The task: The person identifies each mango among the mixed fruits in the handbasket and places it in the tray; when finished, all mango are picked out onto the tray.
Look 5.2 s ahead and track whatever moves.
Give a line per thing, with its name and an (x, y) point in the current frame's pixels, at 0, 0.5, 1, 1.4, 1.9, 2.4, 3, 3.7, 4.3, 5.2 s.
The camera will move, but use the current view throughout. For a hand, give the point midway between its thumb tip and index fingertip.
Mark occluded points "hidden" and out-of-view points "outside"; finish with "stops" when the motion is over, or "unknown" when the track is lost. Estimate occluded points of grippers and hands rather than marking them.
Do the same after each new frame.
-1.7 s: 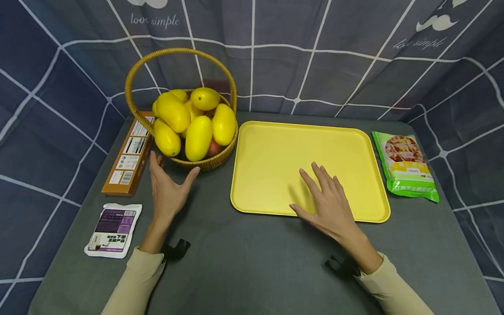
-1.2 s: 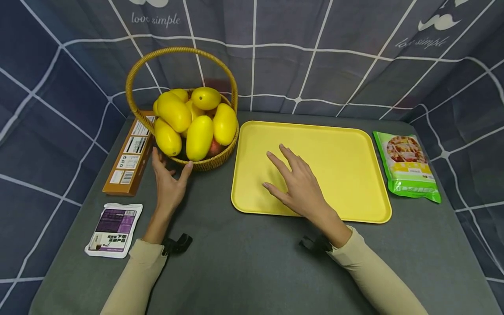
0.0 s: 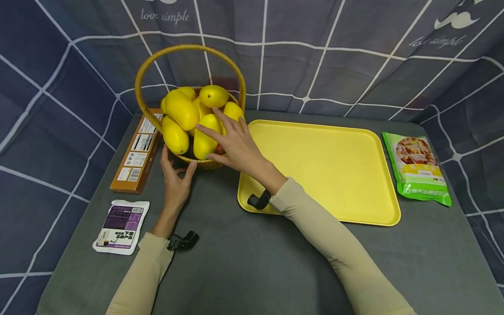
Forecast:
yellow mango: (206, 136) (206, 136) (206, 136) (206, 136) (219, 135) (247, 136) (264, 140) stops
right hand: (198, 141) (197, 143) (197, 142) (198, 141) (213, 140) (243, 140) (261, 142) (261, 140) (264, 141) (267, 141)

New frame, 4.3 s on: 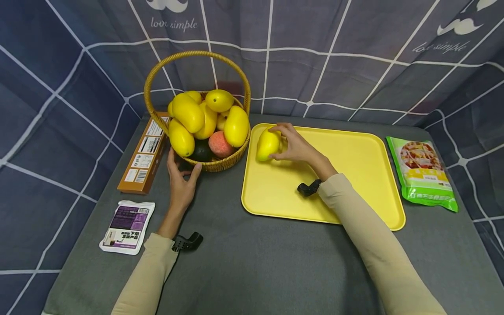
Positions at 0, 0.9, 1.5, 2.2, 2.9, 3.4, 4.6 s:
right hand: (268, 144) (272, 144) (273, 144) (232, 123) (209, 101) (206, 99) (212, 104)

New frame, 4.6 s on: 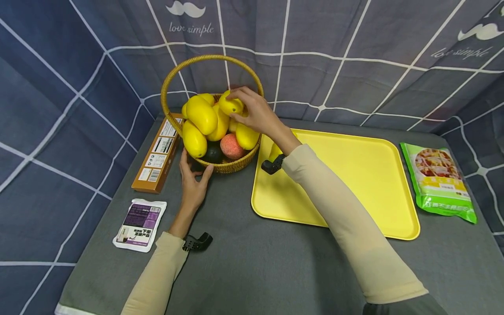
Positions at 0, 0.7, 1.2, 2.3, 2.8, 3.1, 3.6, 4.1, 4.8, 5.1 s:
yellow mango: (232, 103) (245, 115) (264, 138) (276, 182) (277, 185) (276, 186) stops
right hand: (225, 106) (243, 125) (262, 151) (276, 193) (274, 199) (271, 202) (271, 202) (270, 196) (248, 140) (240, 133)

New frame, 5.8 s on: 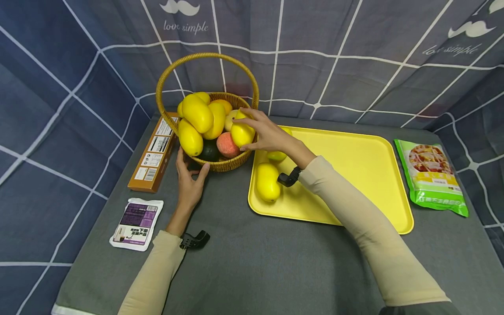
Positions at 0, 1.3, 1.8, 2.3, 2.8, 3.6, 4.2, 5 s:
yellow mango: (243, 129) (258, 128) (292, 136) (304, 144) (306, 147) (306, 148) stops
right hand: (234, 135) (252, 138) (286, 144) (298, 150) (300, 152) (300, 154) (291, 149) (245, 144)

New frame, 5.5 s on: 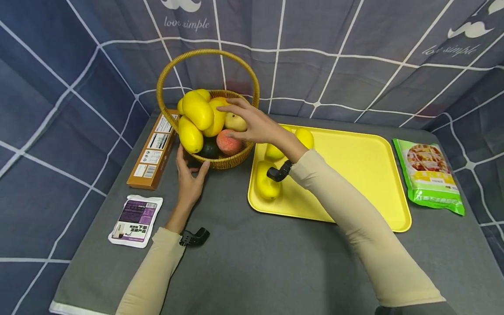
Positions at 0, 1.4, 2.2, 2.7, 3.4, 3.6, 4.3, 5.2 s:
yellow mango: (198, 110) (199, 109) (222, 117) (238, 121) (271, 130) (289, 127) (327, 142) (326, 146)
right hand: (218, 122) (191, 116) (216, 125) (233, 130) (268, 139) (285, 136) (324, 145) (322, 149)

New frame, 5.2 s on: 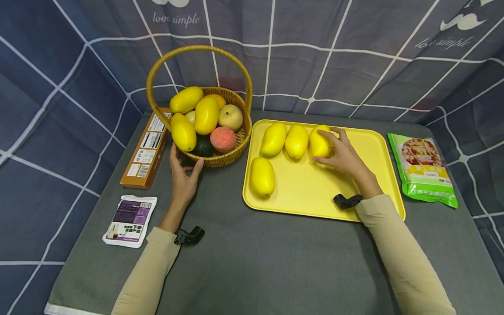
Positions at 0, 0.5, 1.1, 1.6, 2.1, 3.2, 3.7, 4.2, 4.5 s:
yellow mango: (184, 132) (184, 132) (184, 132) (184, 132) (184, 132) (182, 132) (182, 131) (186, 129) (197, 129)
right hand: (316, 145) (316, 145) (300, 140) (263, 133) (224, 131) (176, 132) (173, 135) (180, 135) (192, 135)

